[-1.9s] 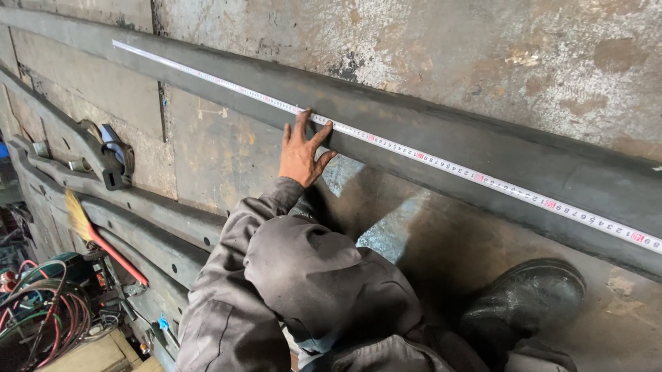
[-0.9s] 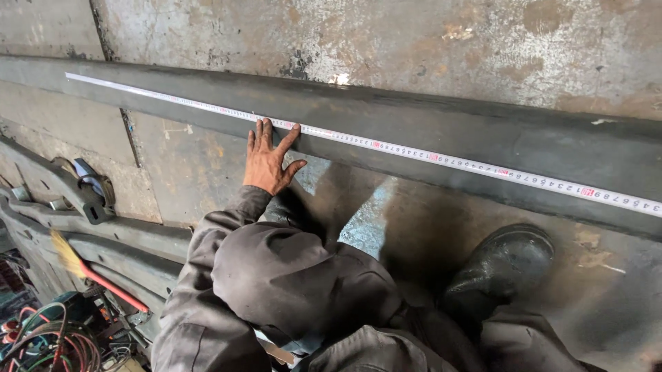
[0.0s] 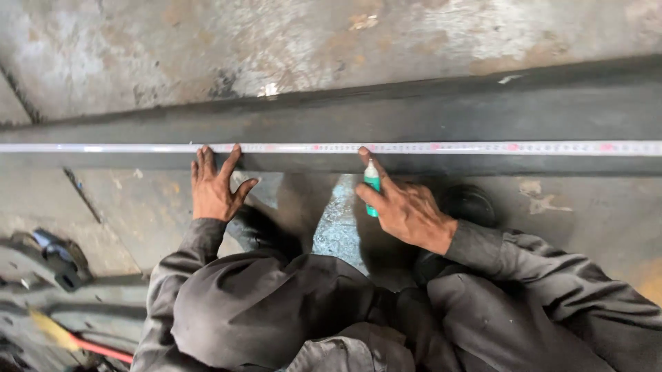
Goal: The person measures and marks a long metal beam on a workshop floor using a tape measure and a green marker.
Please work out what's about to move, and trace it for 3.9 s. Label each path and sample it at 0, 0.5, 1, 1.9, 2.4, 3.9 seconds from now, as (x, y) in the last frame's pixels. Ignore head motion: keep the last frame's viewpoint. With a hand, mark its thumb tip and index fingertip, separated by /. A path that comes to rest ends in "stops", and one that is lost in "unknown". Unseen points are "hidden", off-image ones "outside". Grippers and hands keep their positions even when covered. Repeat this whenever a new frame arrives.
white tape measure: (331, 148) (390, 144) (477, 140) (479, 134) (371, 148) (356, 150)
green marker with white tip: (371, 189) (462, 184) (590, 183) (648, 177) (470, 229) (531, 229)
left hand: (257, 182)/(237, 146) (256, 180)/(237, 142) (254, 179)/(237, 141) (238, 171)/(222, 143) (243, 170)/(237, 144) (246, 173)/(243, 148)
right hand: (376, 198)/(366, 187) (458, 191)/(454, 178) (559, 174)/(582, 170) (610, 164)/(652, 160) (444, 232)/(446, 203) (520, 221)/(512, 221)

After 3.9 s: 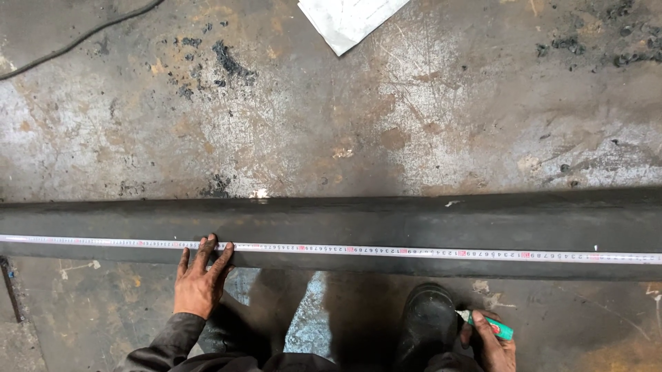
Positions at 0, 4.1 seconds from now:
green marker with white tip: (489, 324) outside
right hand: (480, 318)/(473, 317) outside

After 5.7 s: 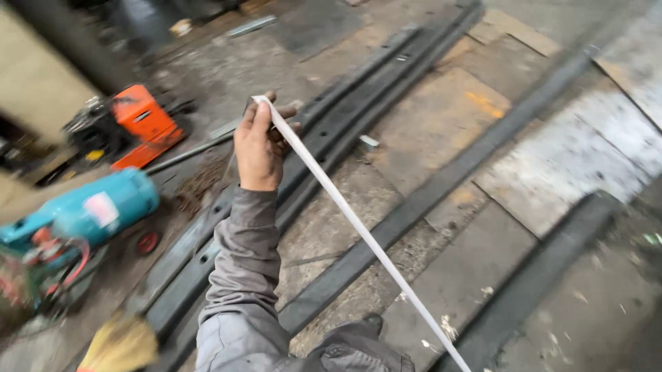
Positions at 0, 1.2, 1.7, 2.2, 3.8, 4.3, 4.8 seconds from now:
white tape measure: (346, 210) (531, 297) (511, 288) (578, 258) outside outside outside
left hand: (261, 106)/(273, 94) (549, 251)/(542, 251) (560, 250)/(554, 251) (608, 214)/(609, 219) unknown

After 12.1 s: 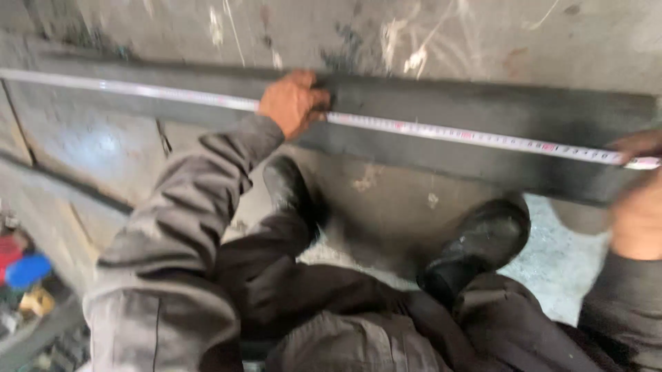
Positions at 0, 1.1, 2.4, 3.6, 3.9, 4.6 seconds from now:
white tape measure: (346, 120) (284, 115) (282, 115) (278, 115) (254, 108) (238, 105)
green marker with white tip: hidden (347, 174) (345, 141) (368, 118) (392, 109) (411, 116)
left hand: (322, 121)/(325, 102) (325, 110)/(331, 112) (322, 112)/(330, 110) (325, 116)/(334, 112) (329, 106)/(336, 106) (216, 111)/(207, 101)
right hand: (648, 160)/(648, 139) (335, 168)/(347, 166) (338, 135)/(345, 136) (358, 127)/(358, 115) (375, 132)/(385, 114) (392, 129)/(409, 113)

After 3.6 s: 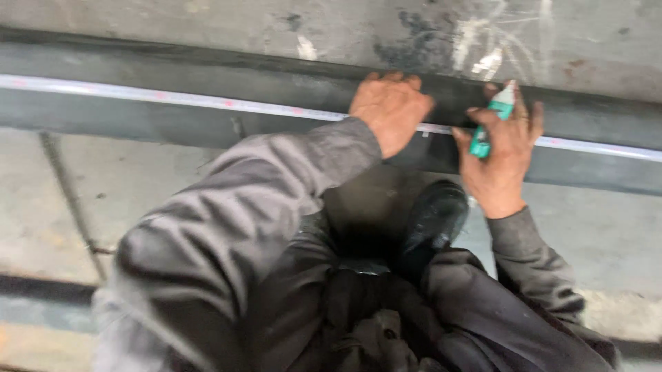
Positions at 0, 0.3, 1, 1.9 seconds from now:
white tape measure: (331, 116) (264, 103) (248, 99) (198, 94)
green marker with white tip: (491, 122) (488, 109) (487, 115) (489, 116)
left hand: (411, 117)/(419, 113) (415, 106)/(416, 104) (233, 112)/(219, 95) (138, 96)/(37, 75)

